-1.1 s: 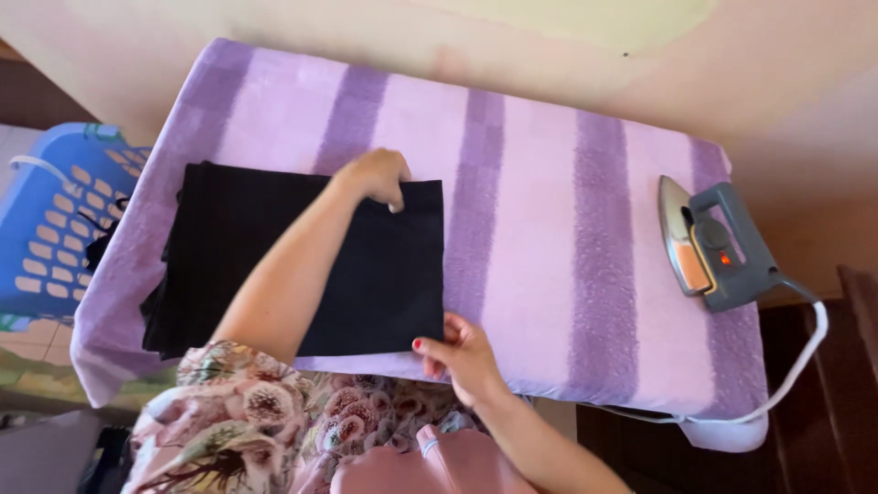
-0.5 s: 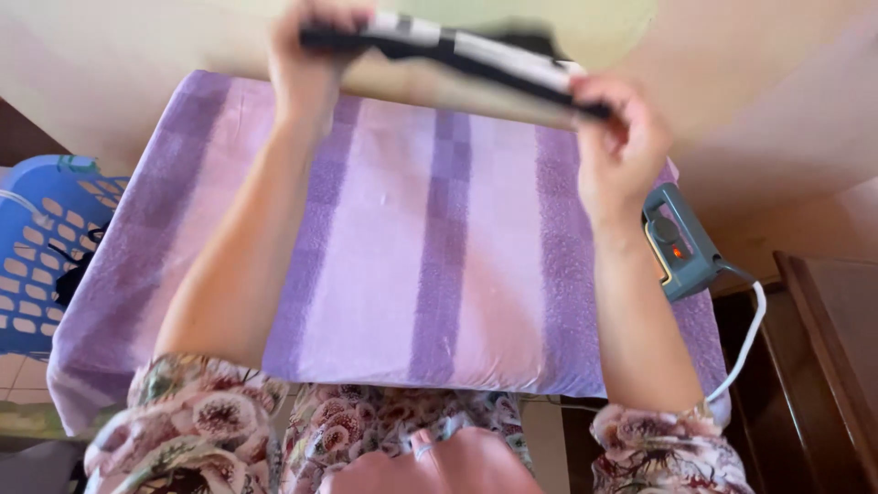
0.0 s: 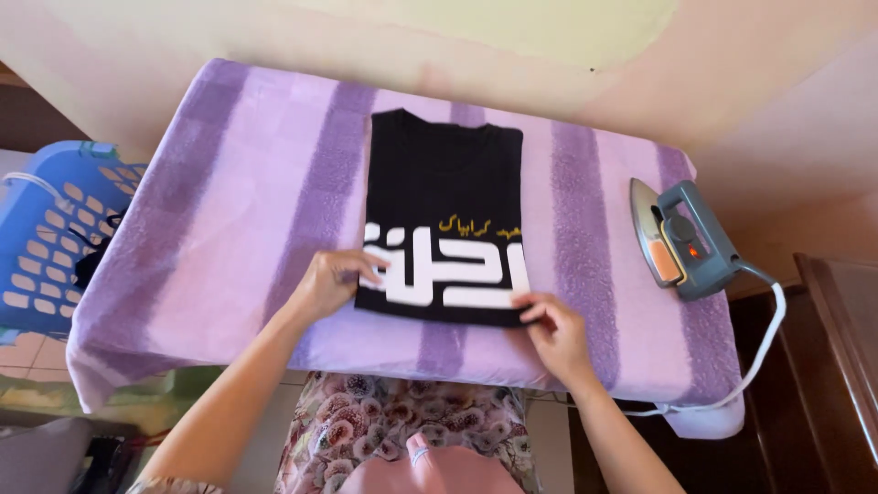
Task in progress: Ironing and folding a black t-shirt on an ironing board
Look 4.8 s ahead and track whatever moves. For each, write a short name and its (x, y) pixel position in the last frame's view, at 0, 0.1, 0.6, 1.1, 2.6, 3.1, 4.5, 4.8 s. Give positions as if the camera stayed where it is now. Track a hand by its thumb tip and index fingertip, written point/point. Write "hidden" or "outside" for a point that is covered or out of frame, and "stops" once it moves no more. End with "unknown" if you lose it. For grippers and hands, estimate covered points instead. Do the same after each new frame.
black t-shirt with white print: (443, 220) (446, 226) (431, 234) stops
gray clothes iron: (679, 240) (679, 240) (673, 237) (546, 207) (445, 154) (383, 145) (504, 157) (522, 142)
left hand: (360, 286)/(372, 285) (359, 280)/(367, 283) (515, 280)/(512, 234) (479, 223)/(460, 184) (361, 178)/(332, 132) (355, 273)/(330, 218) (430, 201)/(404, 166) (428, 203)/(406, 167)
right hand: (527, 319)/(523, 322) (548, 323)/(542, 328) (658, 199)/(694, 211) (523, 185)/(553, 192) (410, 156)/(449, 151) (351, 143)/(386, 136) (480, 140)/(518, 147) (499, 120)/(531, 123)

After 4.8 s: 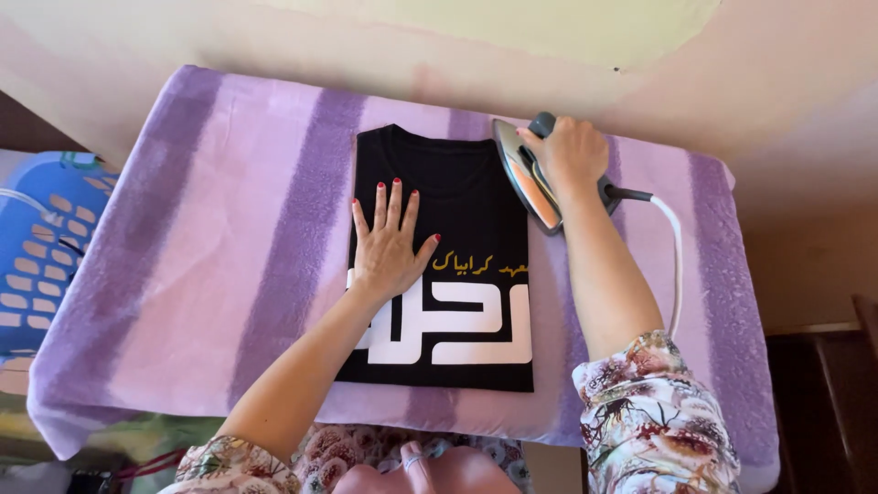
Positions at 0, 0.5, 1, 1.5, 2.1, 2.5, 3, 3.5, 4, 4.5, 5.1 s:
black t-shirt with white print: (438, 259) (438, 259) (438, 259) (433, 291) (368, 395) (257, 426) outside outside outside outside outside
gray clothes iron: (546, 176) (582, 210) (628, 269) (575, 358) (575, 358) (575, 358) hidden hidden hidden hidden hidden
left hand: (437, 238)/(413, 196) (399, 295)/(381, 251) (358, 397)/(340, 365) (326, 381)/(305, 368) (259, 355)/(269, 334) (81, 425)/(77, 400) outside outside outside outside outside
right hand: (519, 139)/(556, 141) (558, 166)/(592, 168) (571, 260)/(581, 253) (388, 394)/(371, 368) outside outside outside outside outside outside outside

